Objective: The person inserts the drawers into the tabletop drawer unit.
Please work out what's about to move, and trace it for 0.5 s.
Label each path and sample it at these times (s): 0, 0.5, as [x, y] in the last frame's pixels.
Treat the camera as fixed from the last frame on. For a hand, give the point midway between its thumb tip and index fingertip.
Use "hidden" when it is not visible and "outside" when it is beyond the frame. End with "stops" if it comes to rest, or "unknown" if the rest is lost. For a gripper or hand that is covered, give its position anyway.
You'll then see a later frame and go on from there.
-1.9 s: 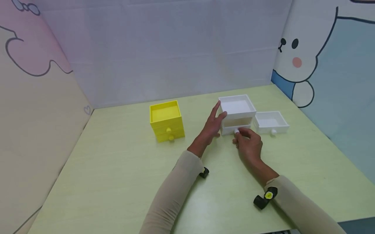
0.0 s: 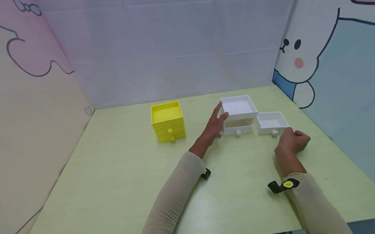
right hand: [293, 131] [272, 130]

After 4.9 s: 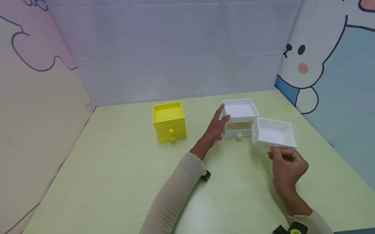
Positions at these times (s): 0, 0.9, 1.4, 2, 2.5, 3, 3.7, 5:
white plastic drawer with knob: [274, 134] [255, 138] [246, 138] [243, 136] [245, 135] [245, 134] [245, 134] [245, 131]
right hand: [275, 149] [256, 152] [247, 152] [245, 149] [246, 148] [246, 148] [247, 146] [245, 140]

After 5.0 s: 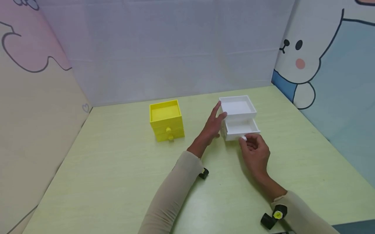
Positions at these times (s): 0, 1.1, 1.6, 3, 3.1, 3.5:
right hand: [242, 138] [240, 135] [241, 134] [239, 130] stops

